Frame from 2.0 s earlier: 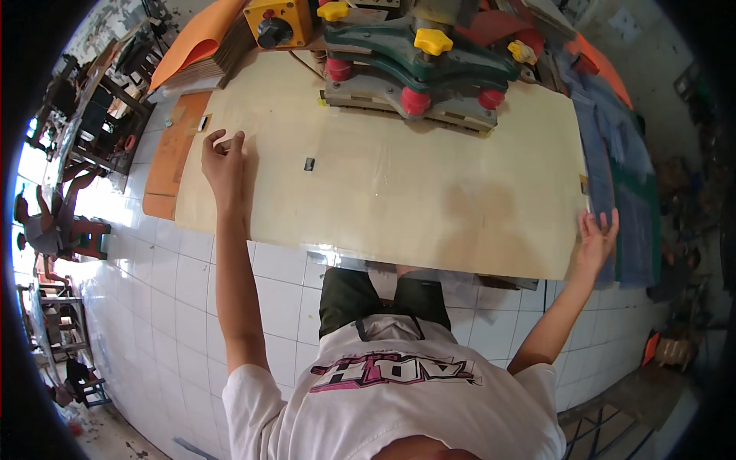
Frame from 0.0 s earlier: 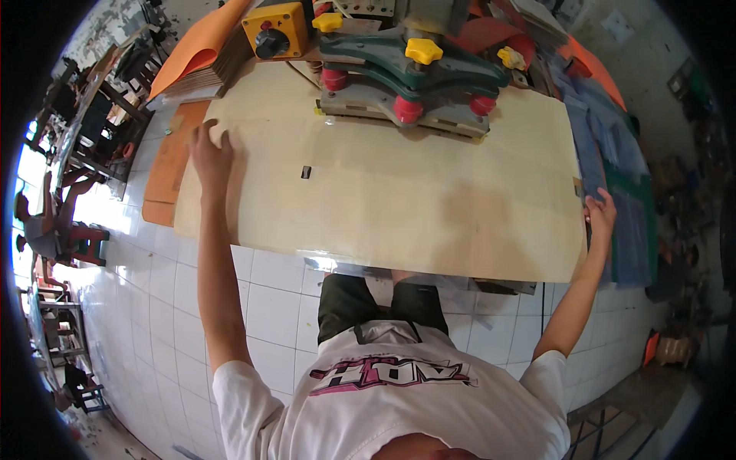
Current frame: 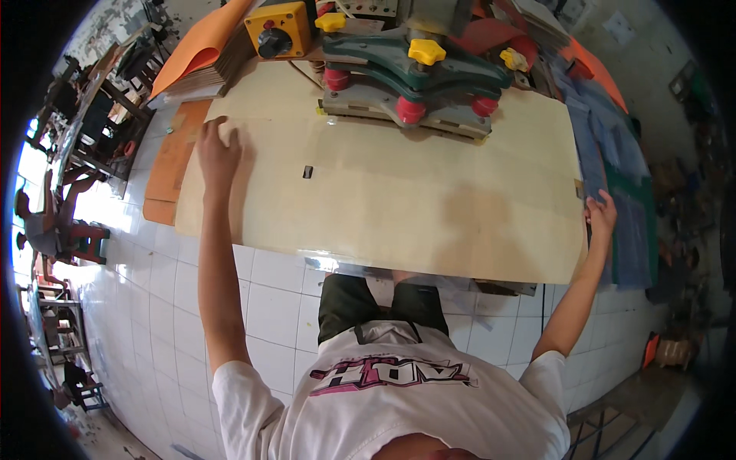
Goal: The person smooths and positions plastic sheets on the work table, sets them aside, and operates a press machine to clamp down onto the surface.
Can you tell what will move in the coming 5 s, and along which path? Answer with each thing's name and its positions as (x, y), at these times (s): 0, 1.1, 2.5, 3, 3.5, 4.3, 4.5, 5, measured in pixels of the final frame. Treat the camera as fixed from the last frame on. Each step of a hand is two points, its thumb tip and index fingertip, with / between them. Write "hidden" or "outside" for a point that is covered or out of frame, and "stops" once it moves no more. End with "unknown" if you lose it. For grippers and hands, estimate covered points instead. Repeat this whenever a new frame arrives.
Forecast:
large clear plastic sheet: (391, 193) (387, 202) (387, 198) (383, 201) (392, 197) (384, 204) (382, 204) (375, 210)
left hand: (231, 131)/(221, 121) (260, 129)/(231, 121) (239, 132)/(213, 130) (235, 134)/(211, 132) (232, 134)/(210, 130) unknown
right hand: (587, 197)/(596, 188) (596, 204)/(603, 197) (586, 196)/(591, 191) (585, 194)/(590, 190) (581, 192)/(587, 187) (547, 198)/(561, 187) (547, 199)/(564, 188) unknown

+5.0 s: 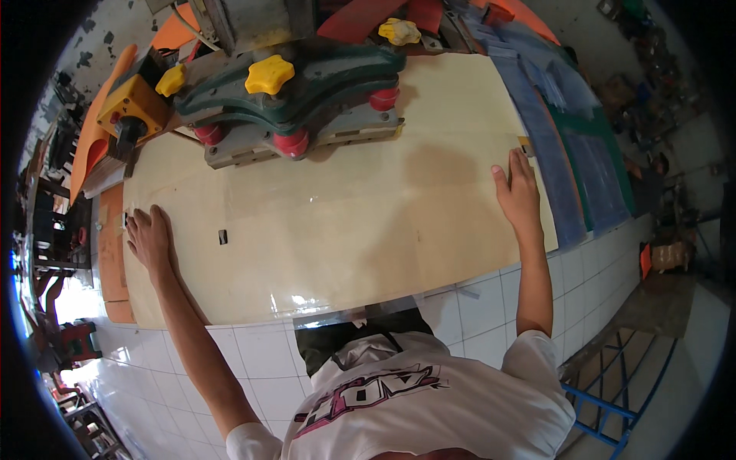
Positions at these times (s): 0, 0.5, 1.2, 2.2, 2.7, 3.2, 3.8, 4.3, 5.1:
left hand: (154, 208)/(132, 209) (154, 212)/(140, 217) (161, 201)/(138, 210) (156, 202)/(137, 201) (158, 199)/(145, 200) (161, 192)/(145, 197) (166, 182)/(144, 196) unknown

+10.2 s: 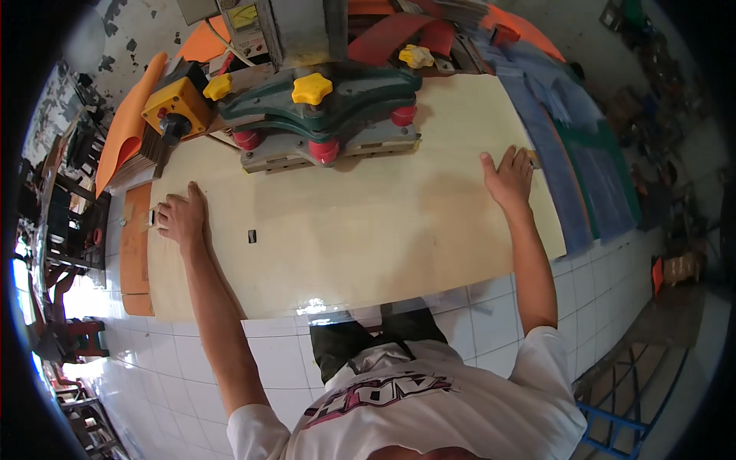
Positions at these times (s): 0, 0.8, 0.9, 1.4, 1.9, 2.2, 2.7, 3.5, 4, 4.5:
left hand: (193, 184)/(168, 199) (188, 184)/(163, 195) (187, 185)/(163, 195) (166, 179)/(157, 183) (172, 239)/(174, 252) (184, 246)/(188, 258) (182, 247)/(188, 260) stops
right hand: (485, 155)/(516, 147) (516, 144)/(523, 139) (519, 142)/(525, 135) (558, 138)/(555, 128) (543, 191)/(533, 193) (533, 200)/(526, 211) (541, 203)/(534, 216) (548, 206)/(542, 218) stops

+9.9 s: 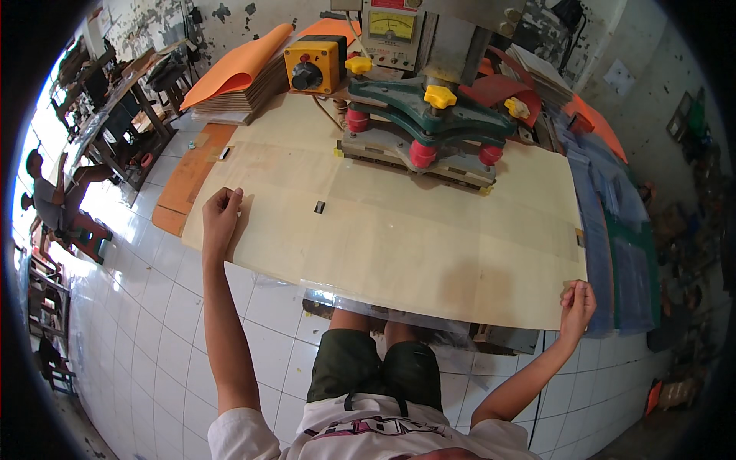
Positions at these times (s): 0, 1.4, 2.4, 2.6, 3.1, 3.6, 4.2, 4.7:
right hand: (581, 282)/(572, 286) (581, 282)/(571, 286) (581, 282)/(572, 286) (582, 282)/(571, 287) (582, 282)/(572, 286) (582, 281)/(572, 286) (582, 282)/(572, 285) (573, 257)/(574, 256)

